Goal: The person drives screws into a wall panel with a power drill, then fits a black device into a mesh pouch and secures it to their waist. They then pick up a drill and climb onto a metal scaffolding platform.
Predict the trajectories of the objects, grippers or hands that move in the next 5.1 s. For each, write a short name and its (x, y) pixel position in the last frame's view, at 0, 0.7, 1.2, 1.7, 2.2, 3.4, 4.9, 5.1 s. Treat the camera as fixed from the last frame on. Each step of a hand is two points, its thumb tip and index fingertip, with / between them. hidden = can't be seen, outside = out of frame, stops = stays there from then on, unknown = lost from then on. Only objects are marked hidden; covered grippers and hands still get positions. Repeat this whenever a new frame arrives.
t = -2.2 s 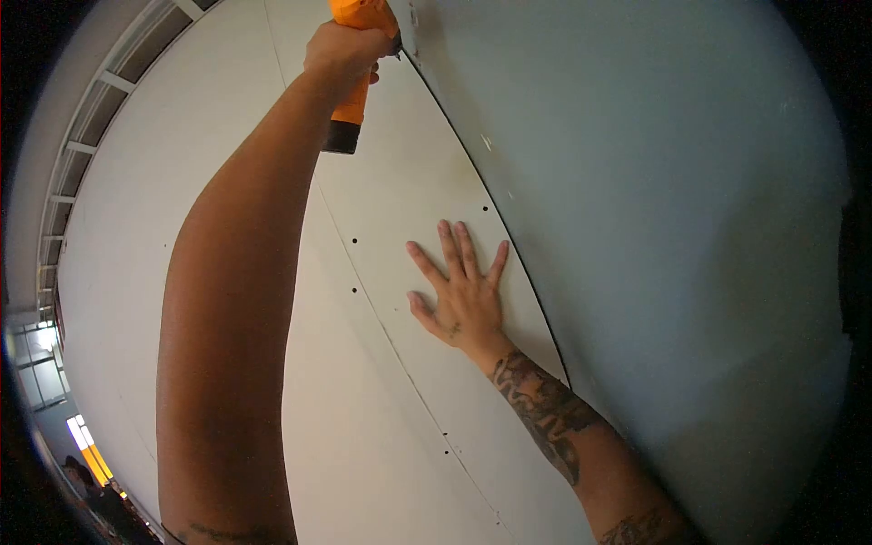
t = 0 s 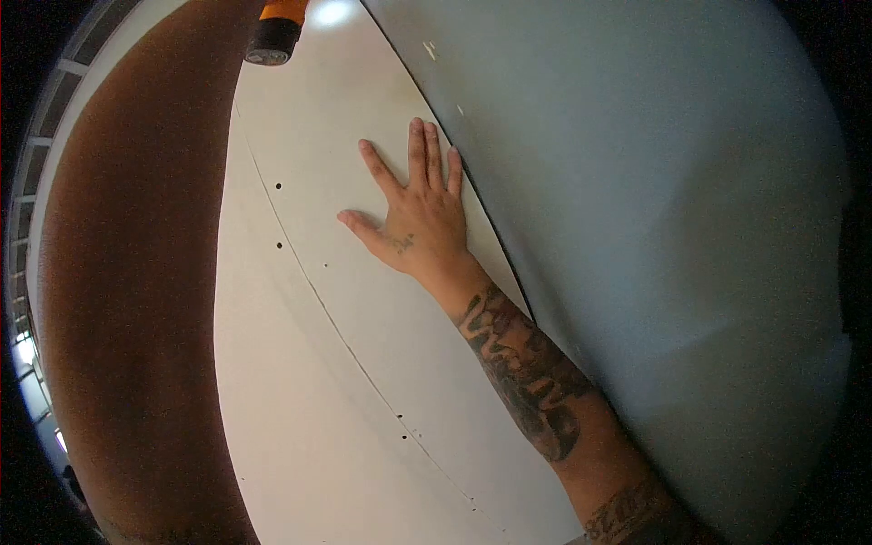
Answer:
orange cordless drill: (282, 14) (311, 9) (243, 208) outside hidden outside outside outside
left hand: outside outside (277, 210)/(239, 181) outside unknown
right hand: (350, 212)/(371, 140) (346, 218)/(369, 139) (354, 164)/(358, 106) outside outside unknown

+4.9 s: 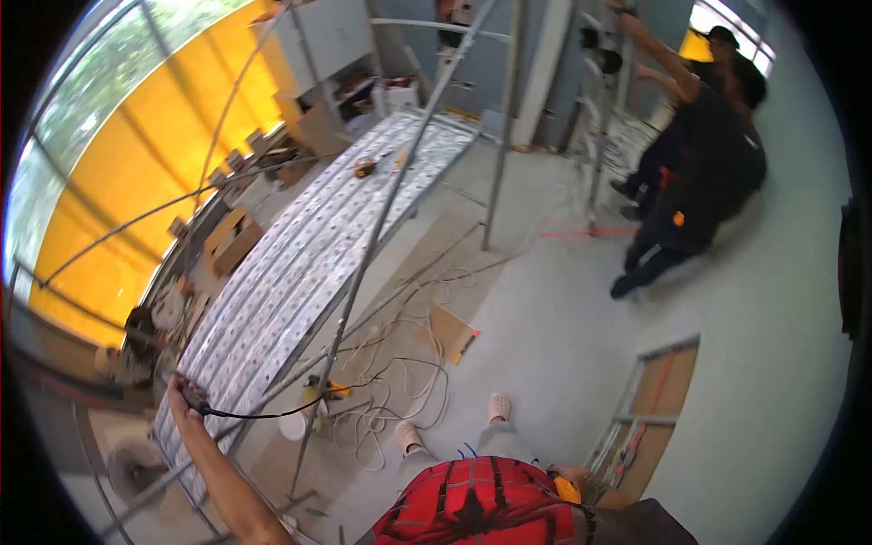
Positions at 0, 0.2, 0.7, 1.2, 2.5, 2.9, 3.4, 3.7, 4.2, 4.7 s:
orange cordless drill: (567, 490) (593, 435) (569, 373) (558, 452) (515, 437) (444, 492) outside outside outside outside
dark gray corded drill: (183, 387) (220, 410) (460, 431) (386, 398) (415, 387) stops
left hand: (174, 374)/(181, 380) (231, 442)/(217, 407) (460, 458)/(452, 431) (401, 407)/(393, 410) (460, 447)/(455, 436) (443, 529)/(421, 517) outside outside outside outside
right hand: (551, 467)/(549, 473) (569, 426)/(575, 435) (537, 366)/(549, 369) (527, 449)/(534, 449) (484, 454)/(490, 447) (401, 498)/(408, 493) outside outside outside outside

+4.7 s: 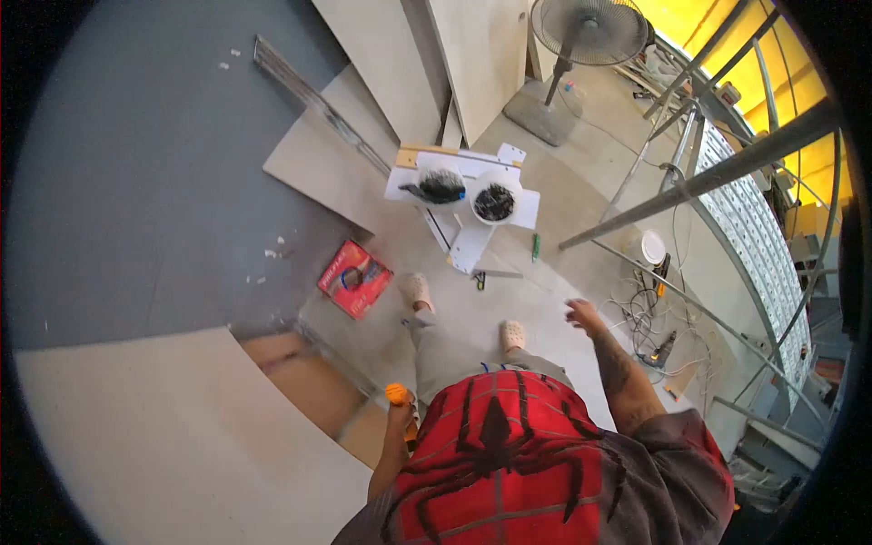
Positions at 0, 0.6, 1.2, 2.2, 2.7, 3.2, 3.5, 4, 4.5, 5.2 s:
orange cordless drill: (398, 398) (330, 278) (349, 273) (397, 136) (404, 131) (420, 115) (459, 105) (511, 93) (490, 84) (448, 77)
white wooden stool with tubs of screws: (465, 195) (465, 195) (465, 195) (467, 191) (472, 193) (481, 188) (489, 170) (497, 154) (507, 124) (498, 117)
left hand: (412, 395)/(410, 394) (333, 291)/(333, 285) (348, 284)/(351, 276) (398, 132)/(403, 138) (405, 131)/(414, 138) (420, 116)/(427, 124) (465, 105)/(472, 117) (502, 90)/(507, 103) (491, 78)/(496, 87) (449, 74)/(456, 79)
right hand: (568, 302)/(566, 304) (501, 344)/(500, 350) (497, 312)/(495, 318) (524, 216)/(512, 209) (524, 212)/(509, 204) (526, 217)/(515, 201) (523, 210)/(514, 194) (499, 200)/(508, 187) (533, 162)/(534, 151) (548, 159)/(542, 147)

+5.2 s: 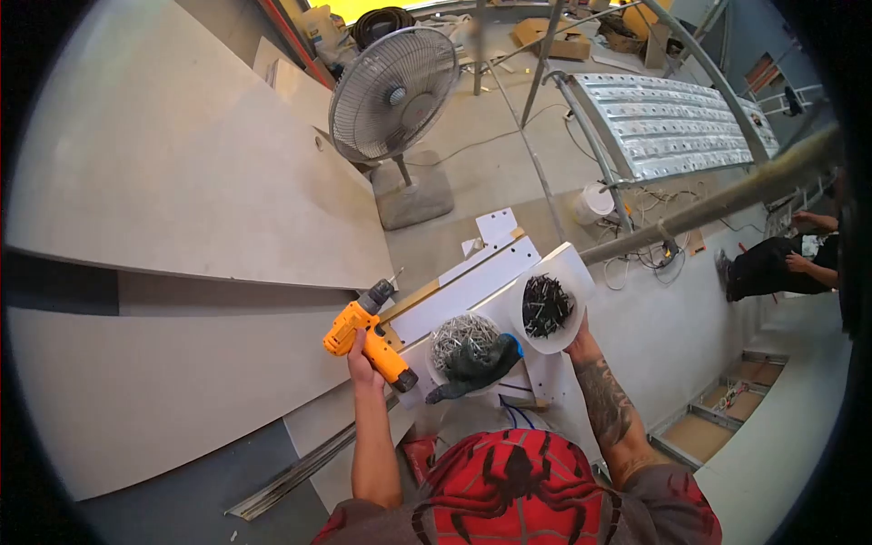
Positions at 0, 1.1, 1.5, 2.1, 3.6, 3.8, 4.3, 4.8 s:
orange cordless drill: (356, 327) (367, 332) (368, 316) (368, 319) (413, 337) stops
white wooden stool with tubs of screws: (486, 316) (502, 309) (498, 307) (509, 311) (565, 323) stops
left hand: (361, 329)/(370, 319) (363, 333)/(367, 326) (369, 320)/(372, 314) (361, 324)/(357, 319) (562, 401)/(559, 392) (625, 443)/(626, 431) (668, 535)/(662, 534) (665, 544)/(658, 544)
right hand: (568, 289)/(546, 284) (557, 285)/(534, 283) (563, 297)/(540, 293) (559, 292)/(537, 289) (608, 515)/(597, 507) (601, 544)/(586, 539) outside/(612, 541) outside/(623, 543)

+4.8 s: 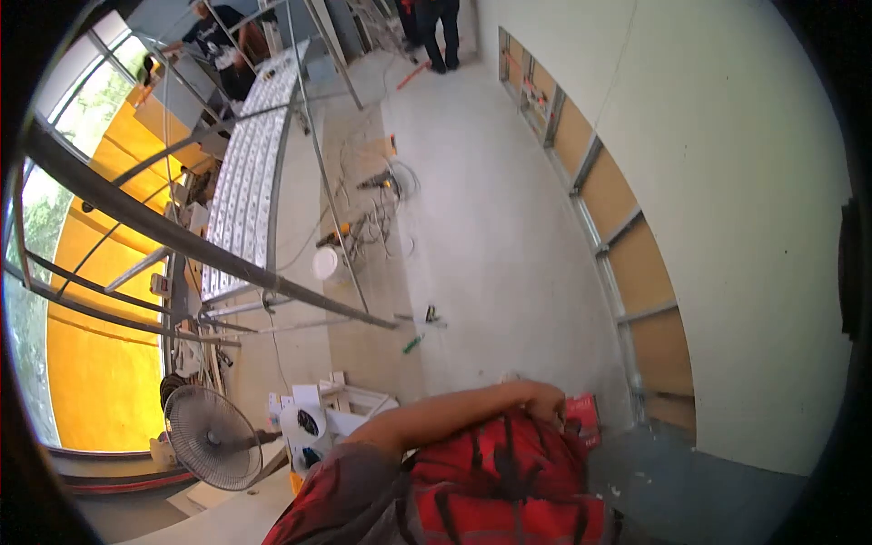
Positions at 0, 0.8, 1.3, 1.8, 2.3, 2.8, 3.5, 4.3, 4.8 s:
black mesh pouch: hidden (526, 408) (508, 403) (545, 415) (549, 433) (536, 434) (540, 440) (521, 441) (515, 434)
left hand: (555, 432)/(558, 430) (434, 408)/(431, 403) (433, 395)/(447, 380) (496, 423)/(526, 416) (532, 430)/(550, 395) (540, 425)/(545, 405) (547, 379)/(552, 388) (499, 426)/(513, 424) (474, 404)/(473, 413)
right hand: (551, 448)/(543, 444) (564, 404)/(547, 414) (546, 385)/(532, 406) (575, 416)/(577, 430) (578, 428)/(576, 442) (570, 425)/(562, 436) (544, 431)/(551, 387) (538, 475)/(544, 408) (551, 424)/(540, 427)

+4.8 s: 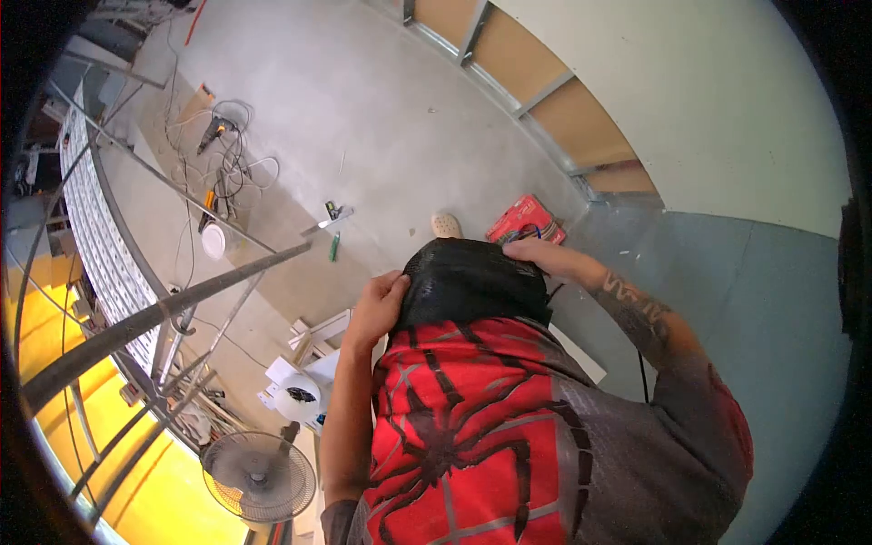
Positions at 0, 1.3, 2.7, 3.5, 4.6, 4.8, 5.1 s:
black mesh pouch: (474, 283) (460, 354) (449, 294) (426, 290) (468, 288) (495, 277) (523, 280)
left hand: (408, 279)/(415, 288) (393, 371)/(396, 355) (404, 301)/(400, 269) (527, 299)/(523, 279) (425, 310)/(417, 280) (453, 298)/(453, 277) (484, 280)/(488, 268)
right hand: (506, 251)/(496, 259) (468, 281)/(465, 288) (483, 275)/(462, 260) (504, 240)/(496, 264) (484, 262)/(489, 250) (521, 251)/(528, 244) (547, 257)/(551, 251)

